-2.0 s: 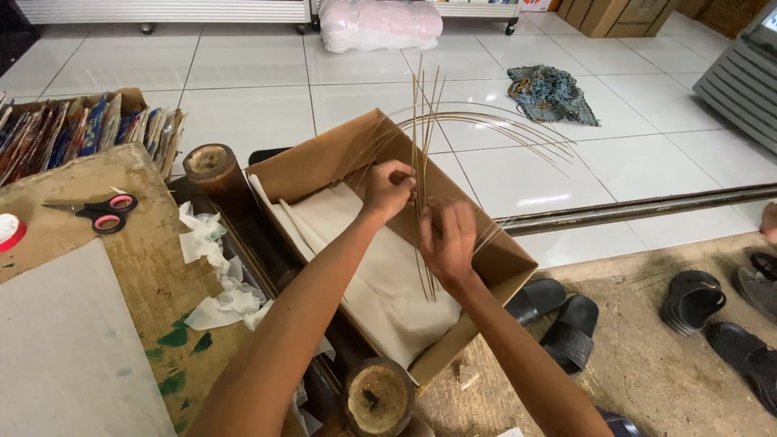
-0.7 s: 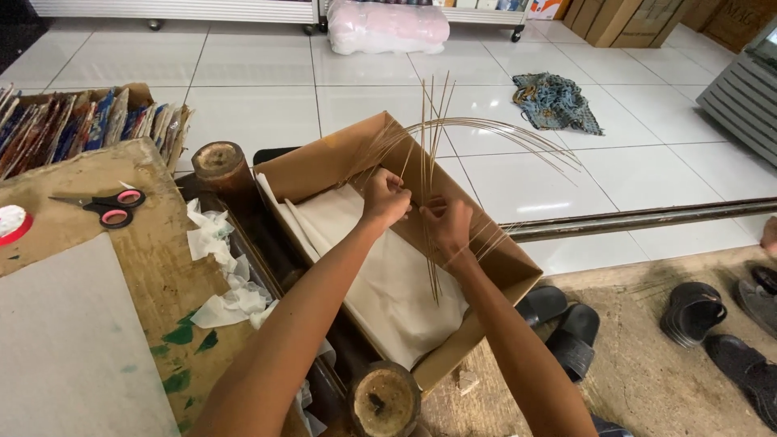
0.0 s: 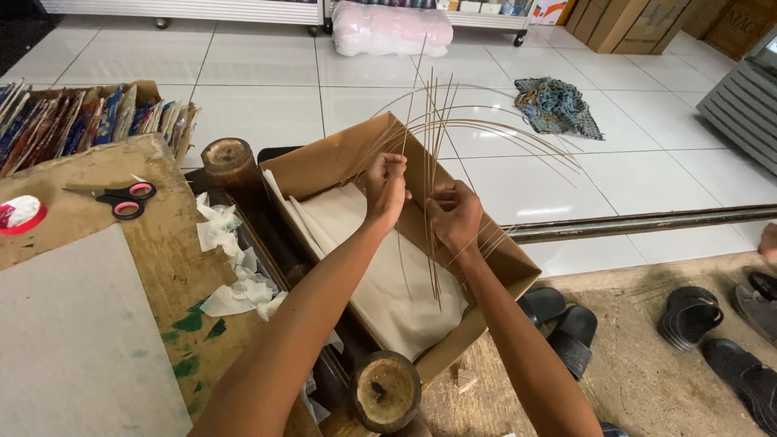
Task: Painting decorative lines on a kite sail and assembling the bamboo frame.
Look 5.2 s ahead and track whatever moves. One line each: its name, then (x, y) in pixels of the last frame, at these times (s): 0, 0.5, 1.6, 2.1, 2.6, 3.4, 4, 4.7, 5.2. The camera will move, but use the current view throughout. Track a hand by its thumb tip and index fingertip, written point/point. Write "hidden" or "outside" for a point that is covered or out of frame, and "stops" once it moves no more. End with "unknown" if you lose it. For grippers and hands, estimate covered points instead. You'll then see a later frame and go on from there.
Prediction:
bamboo and string kite frame: (431, 188) (425, 176) (458, 155) (619, 65) (601, 30) (539, 59) outside outside outside
bamboo and string kite frame: (402, 164) (397, 156) (383, 139) (397, 184) (383, 178) (393, 198) stops
left hand: (400, 165)/(405, 163) (397, 160)/(398, 153) (383, 147)/(383, 140) (396, 191)/(396, 187) (384, 196)/(385, 188) (386, 115)/(388, 125) outside outside outside
right hand: (431, 203)/(436, 191) (424, 195)/(429, 183) (497, 167)/(509, 165) (604, 106)/(617, 108) (602, 89)/(599, 78) (547, 36)/(581, 50) outside outside outside

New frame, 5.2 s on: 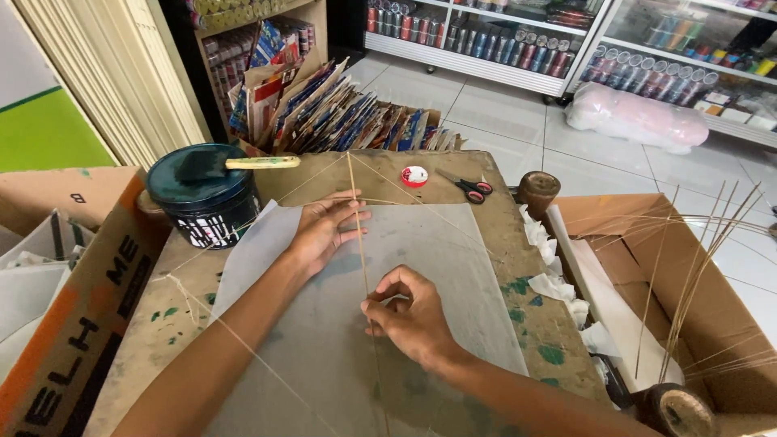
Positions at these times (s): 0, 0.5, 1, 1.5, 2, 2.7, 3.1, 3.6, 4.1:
bamboo and string kite frame: (365, 277) (360, 273) (356, 272) (360, 260) stops
right hand: (364, 303)/(379, 299) (352, 296)/(370, 289) (431, 180)/(416, 163) (437, 189)/(416, 175) (437, 191)/(415, 177) (389, 174)/(364, 157) stops

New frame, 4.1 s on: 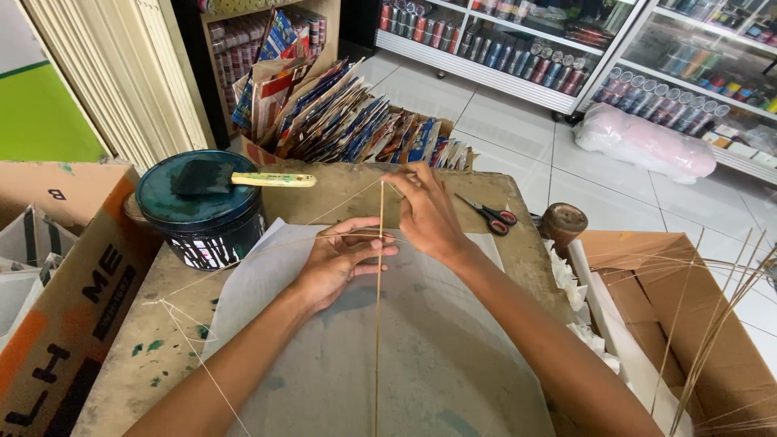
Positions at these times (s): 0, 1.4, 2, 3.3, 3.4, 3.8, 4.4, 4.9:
right hand: (409, 197)/(381, 179) (414, 198)/(380, 190) (422, 193)/(388, 171) (417, 215)/(381, 203) (417, 214)/(383, 192) (418, 218)/(383, 199) (420, 221)/(385, 200) (416, 246)/(378, 219)

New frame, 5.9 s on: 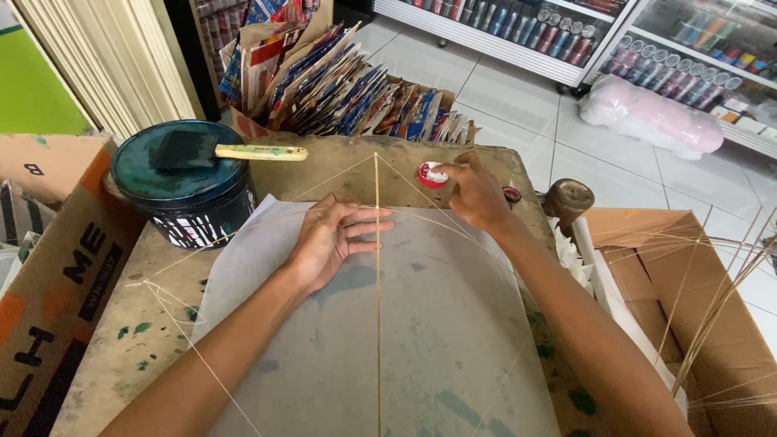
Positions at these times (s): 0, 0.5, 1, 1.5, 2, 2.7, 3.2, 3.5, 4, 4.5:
bamboo and string kite frame: (378, 278) (386, 276) (388, 277) (392, 276) stops
right hand: (455, 190)/(431, 173) (435, 204)/(402, 200) (421, 211)/(386, 203) (419, 213)/(385, 201) (415, 198)/(382, 184) (421, 227)/(390, 209) (418, 204)/(383, 185) (432, 226)/(387, 215) (426, 232)/(385, 228) (430, 214)/(386, 202)

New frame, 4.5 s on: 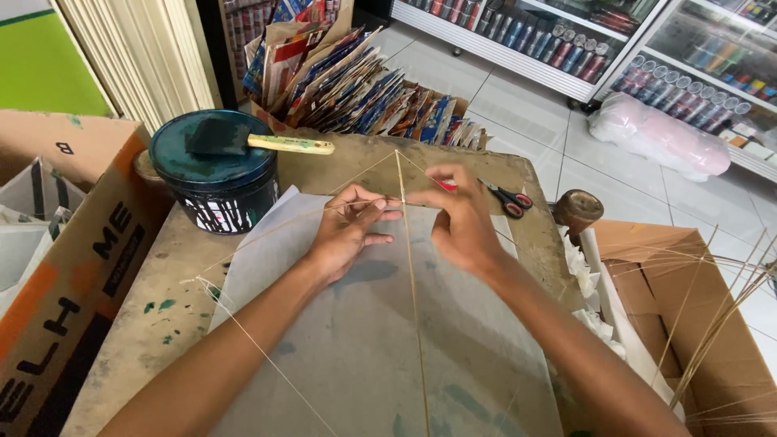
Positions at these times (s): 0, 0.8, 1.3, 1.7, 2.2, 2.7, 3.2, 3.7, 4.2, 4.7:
left hand: (384, 203)/(386, 200) (386, 204)/(385, 202) (386, 204)/(387, 201) (385, 204)/(385, 202) (386, 204)/(385, 205) (386, 205)/(384, 203) (386, 204)/(384, 202) (385, 204)/(385, 203) (385, 203)/(385, 201) (395, 214)/(405, 205)
right hand: (447, 214)/(406, 200) (448, 208)/(414, 194) (447, 220)/(409, 201) (442, 245)/(404, 219) (443, 247)/(411, 220) (448, 273)/(406, 254) (449, 240)/(407, 220) (459, 255)/(408, 227) (432, 289)/(425, 252) (419, 307)/(440, 253)

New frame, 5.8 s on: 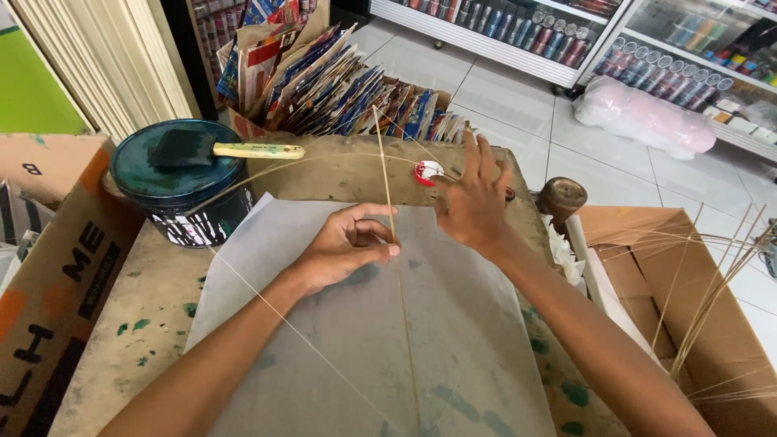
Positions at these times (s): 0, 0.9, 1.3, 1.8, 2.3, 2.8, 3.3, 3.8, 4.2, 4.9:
small red lid of white glue: (429, 172) (420, 189) stops
left hand: (397, 255)/(399, 214) (396, 253)/(397, 209) (394, 249)/(395, 208) (396, 255)/(398, 207) (398, 259)/(392, 203) (396, 261)/(391, 195) (396, 264)/(390, 187) (393, 268)/(381, 176) stops
right hand: (442, 202)/(434, 187) (428, 214)/(422, 195) (423, 216)/(420, 194) (423, 216)/(424, 197) (419, 229)/(400, 206) (414, 213)/(385, 187) (413, 205)/(387, 183) (408, 204)/(380, 184) (412, 210)/(381, 193) (419, 237)/(386, 226)

